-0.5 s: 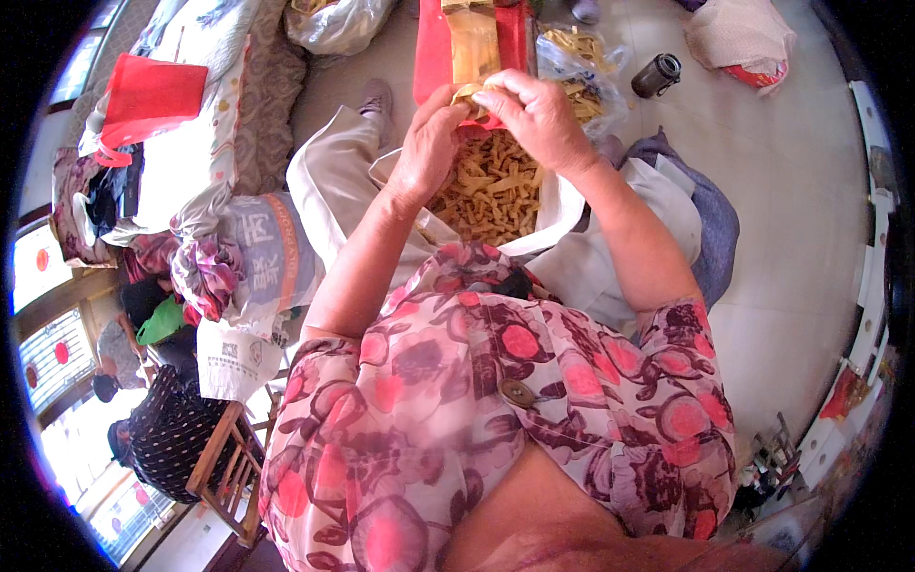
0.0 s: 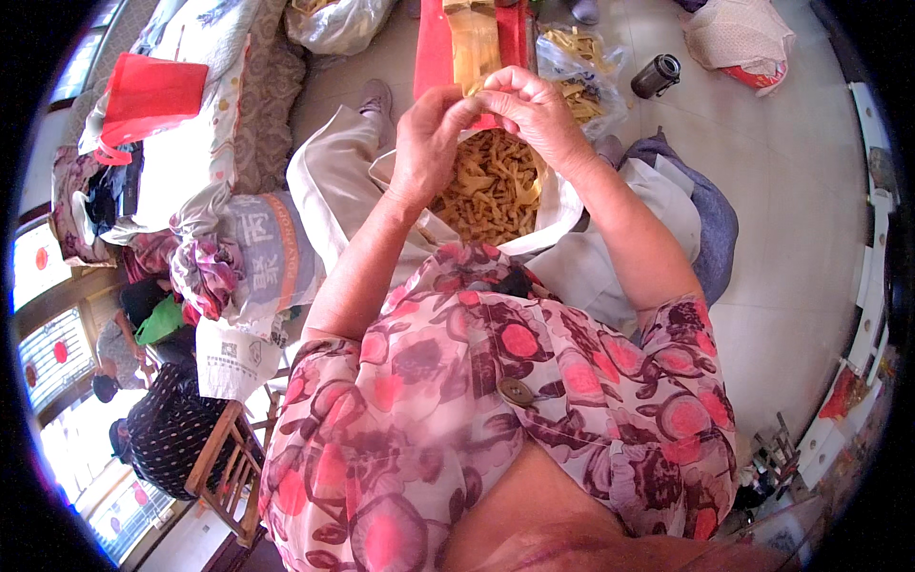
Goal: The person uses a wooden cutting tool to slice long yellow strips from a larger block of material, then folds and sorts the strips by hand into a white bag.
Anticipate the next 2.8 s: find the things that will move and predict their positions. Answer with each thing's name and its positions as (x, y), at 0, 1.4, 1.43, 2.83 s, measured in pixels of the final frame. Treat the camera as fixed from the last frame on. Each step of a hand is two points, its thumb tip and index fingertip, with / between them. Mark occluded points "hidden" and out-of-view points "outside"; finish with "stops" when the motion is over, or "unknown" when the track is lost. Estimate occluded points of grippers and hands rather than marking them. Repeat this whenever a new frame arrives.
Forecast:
yellow strip: (473, 90) (466, 95) (466, 92) (467, 129)
left hand: (467, 100)/(467, 101) (447, 96)/(443, 89) (449, 94)/(446, 86) (471, 129)/(482, 132)
right hand: (482, 94)/(480, 100) (476, 103)/(475, 113) (479, 98)/(479, 106) (461, 110)/(460, 117)

